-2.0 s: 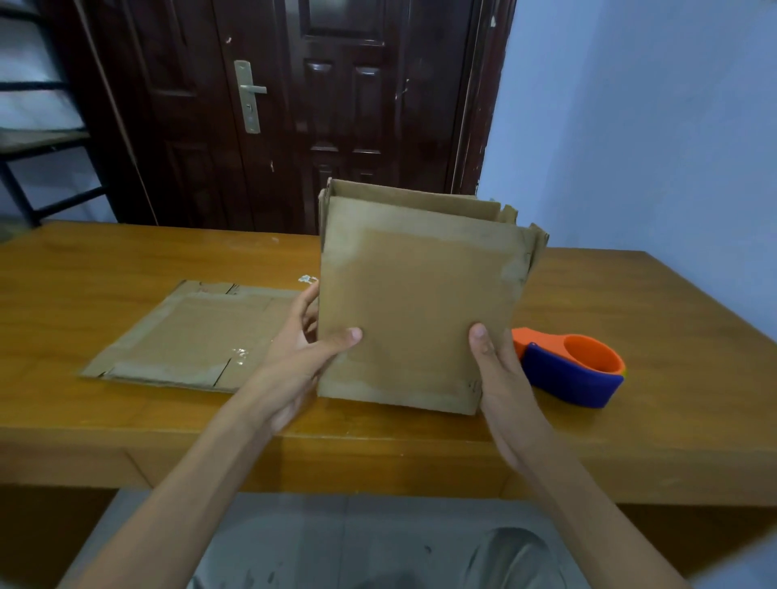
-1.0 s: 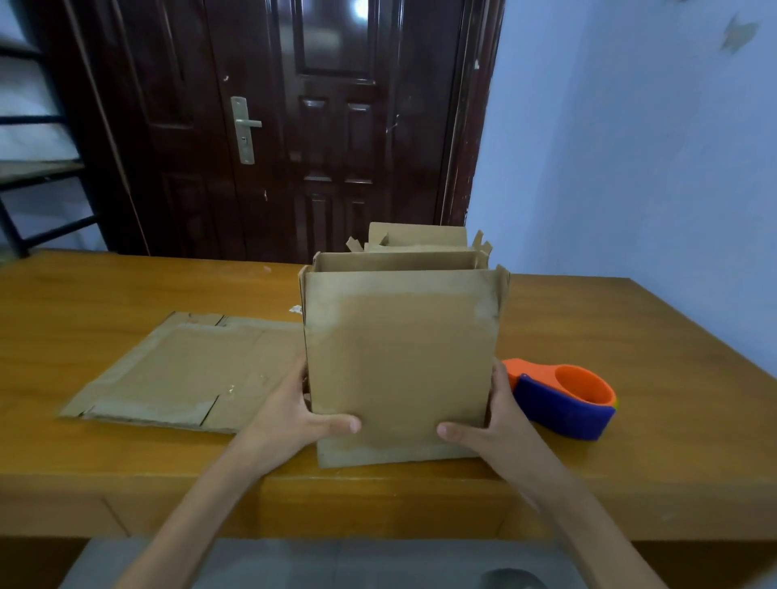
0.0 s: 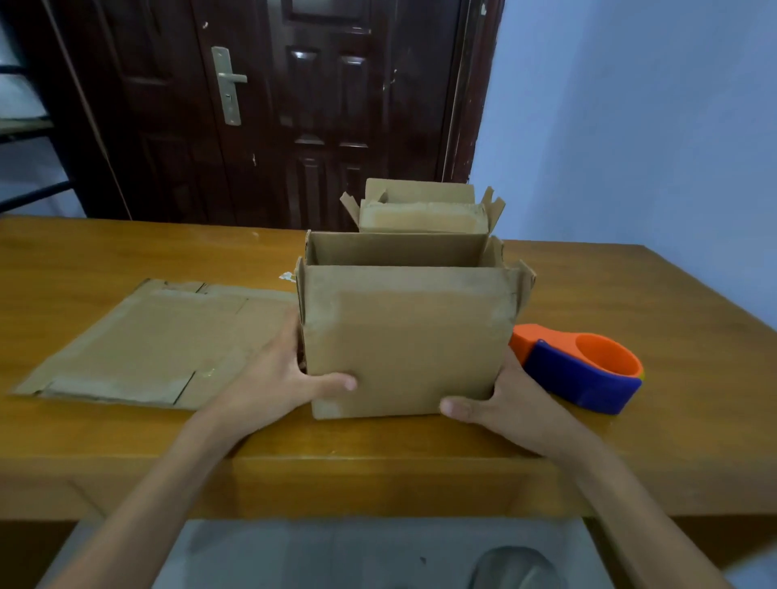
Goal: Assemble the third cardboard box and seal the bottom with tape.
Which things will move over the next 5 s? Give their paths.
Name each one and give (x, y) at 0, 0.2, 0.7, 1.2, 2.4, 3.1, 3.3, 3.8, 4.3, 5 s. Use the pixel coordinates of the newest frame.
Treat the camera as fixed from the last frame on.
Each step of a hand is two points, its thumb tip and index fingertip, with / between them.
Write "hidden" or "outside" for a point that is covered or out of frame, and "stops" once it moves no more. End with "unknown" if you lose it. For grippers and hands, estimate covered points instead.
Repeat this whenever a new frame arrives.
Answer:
brown cardboard box: (407, 330) (411, 334) (417, 333) (417, 333) (413, 335) (409, 339) (410, 342) (425, 359) (431, 358) (436, 348)
left hand: (365, 381)/(333, 310) (359, 387)/(339, 314) (360, 291)/(332, 204) (348, 277)/(354, 250) (320, 259)/(341, 239) (296, 263)/(337, 246) (297, 266)/(333, 240) (386, 331)/(371, 236) (361, 327)/(375, 281) (312, 283)/(353, 258)
right hand: (435, 407)/(468, 324) (467, 370)/(498, 295) (469, 369)/(491, 306) (496, 286)/(497, 243) (511, 272)/(506, 312) (506, 294)/(477, 267) (485, 292)/(465, 259) (436, 293)/(446, 242) (477, 292)/(467, 251) (599, 294)/(495, 280)

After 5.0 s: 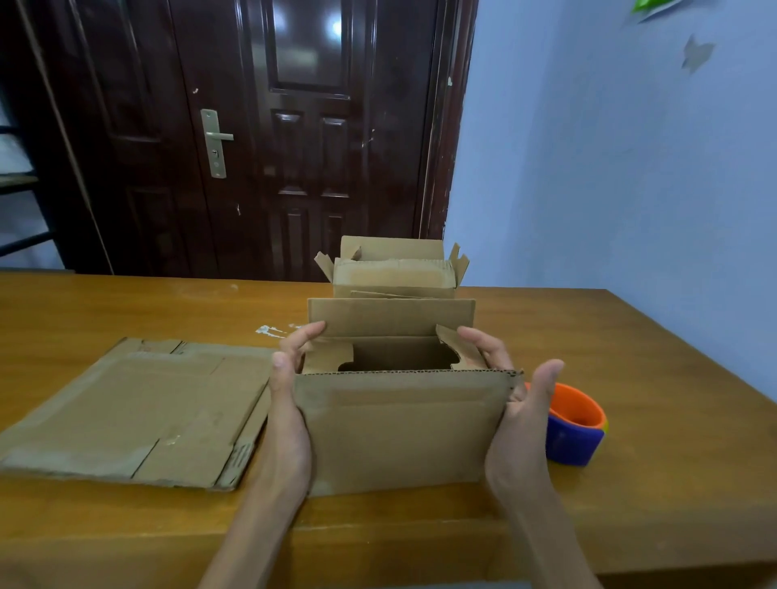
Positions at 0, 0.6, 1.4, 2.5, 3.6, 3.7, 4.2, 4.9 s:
brown cardboard box: (401, 409) (394, 408) (394, 413) (393, 408) (363, 393) (361, 395) (378, 396) (363, 389)
left hand: (276, 354)/(321, 321) (322, 360)/(308, 310) (317, 376)/(325, 344) (306, 366)/(334, 355) (442, 339)/(425, 311) (450, 343)/(430, 315) (487, 360)/(449, 329) (439, 367)/(437, 316)
right hand: (547, 355)/(458, 337) (478, 351)/(478, 316) (471, 364)/(445, 349) (450, 350)/(441, 354) (420, 393)/(410, 378) (425, 398)/(413, 385) (452, 382)/(441, 393) (425, 388)/(429, 351)

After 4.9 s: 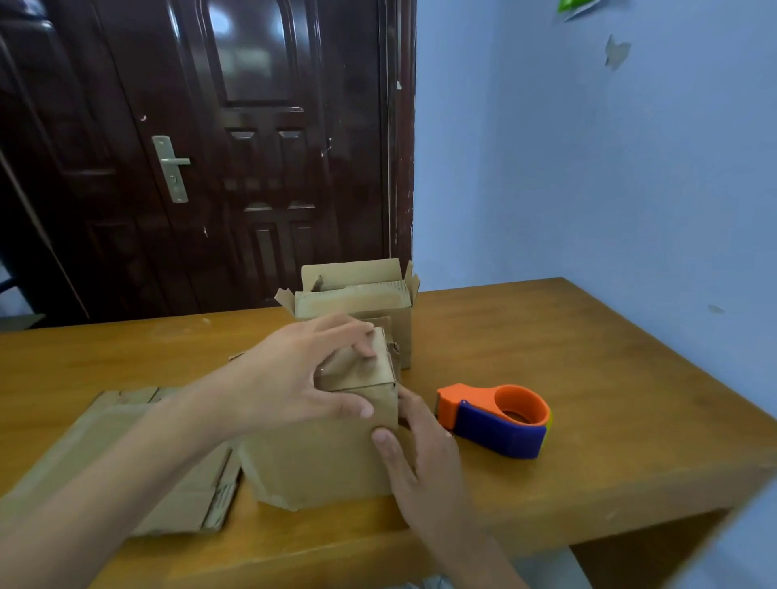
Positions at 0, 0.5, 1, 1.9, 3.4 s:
orange and blue tape dispenser: (495, 419) (495, 419) (495, 419) (492, 367) (430, 360)
left hand: (380, 408)/(379, 356) (389, 414)/(409, 374) (393, 412)/(416, 383) (384, 406)/(399, 378) (380, 412)/(380, 344)
right hand: (375, 421)/(382, 382) (382, 424)/(386, 393) (477, 416)/(480, 369) (483, 329)/(454, 349) (415, 308)/(391, 341)

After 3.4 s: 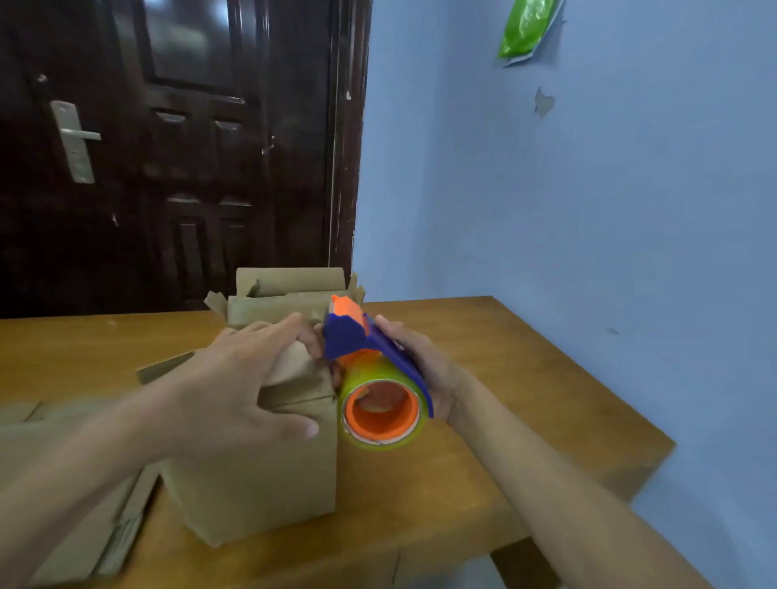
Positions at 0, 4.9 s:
left hand: (323, 430)/(326, 357) (292, 463)/(300, 409)

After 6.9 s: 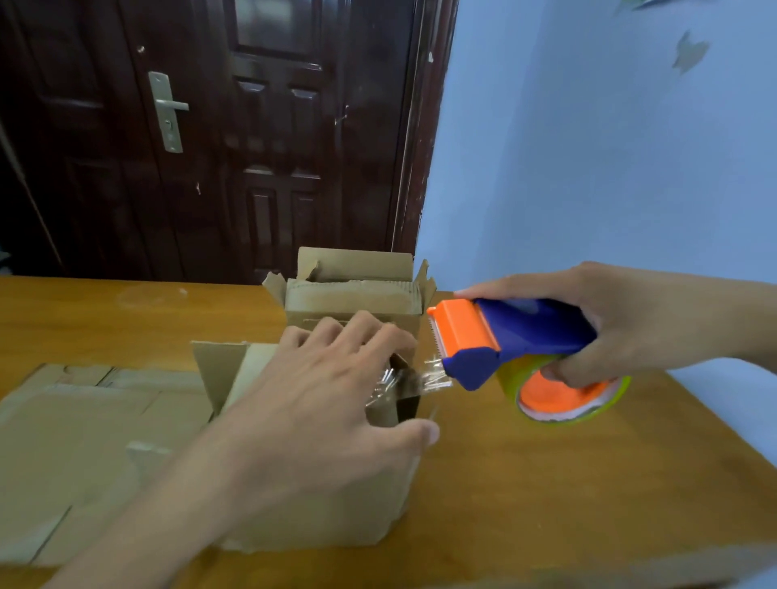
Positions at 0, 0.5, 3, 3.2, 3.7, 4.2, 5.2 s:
brown cardboard box: (318, 455) (309, 460) (322, 452) (305, 466) (361, 420) (352, 522) (343, 491)
orange and blue tape dispenser: hidden (529, 370) (442, 445) (435, 446) (440, 318) (375, 443) (334, 393)
left hand: (447, 422)/(426, 354) (418, 413)/(407, 372) (418, 508)/(424, 394) (410, 474)/(419, 375) (322, 377)/(298, 298) (290, 538)/(272, 438) (292, 506)/(249, 408)

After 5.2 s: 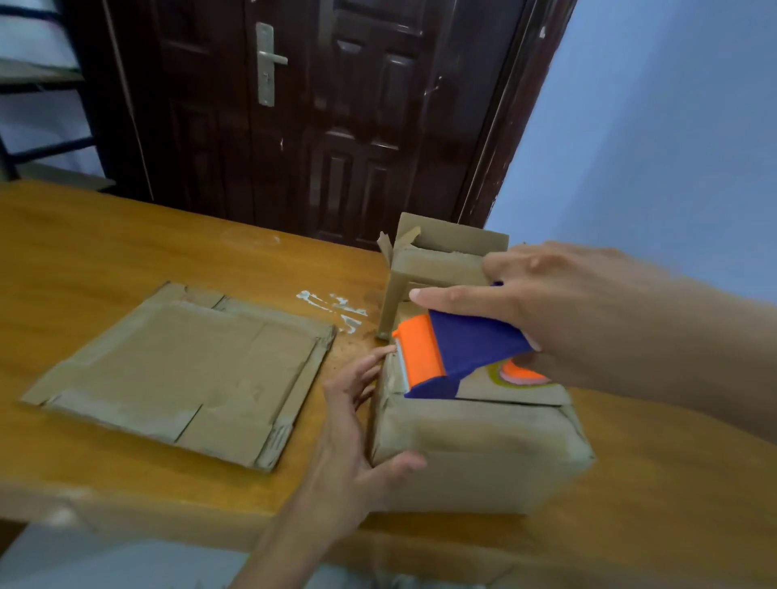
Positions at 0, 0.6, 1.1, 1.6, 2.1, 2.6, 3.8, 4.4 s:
brown cardboard box: (467, 440) (464, 437) (470, 438) (474, 443) (474, 441) (474, 443) (481, 436) (482, 433)
orange and blue tape dispenser: (476, 350) (483, 374) (499, 378) (501, 381) (527, 382) (564, 388) (591, 399) (628, 409)
left hand: (426, 442)/(376, 351) (423, 442)/(405, 379) (424, 443)/(417, 383) (428, 445)/(420, 401) (430, 441)/(415, 406) (418, 435)/(415, 397) (518, 489)/(456, 398) (521, 463)/(461, 388)
right hand: (493, 360)/(411, 276) (546, 370)/(447, 311) (506, 367)/(436, 318) (505, 369)/(442, 311) (536, 384)/(476, 311) (550, 400)/(516, 348) (562, 415)/(503, 345) (609, 426)/(538, 351)

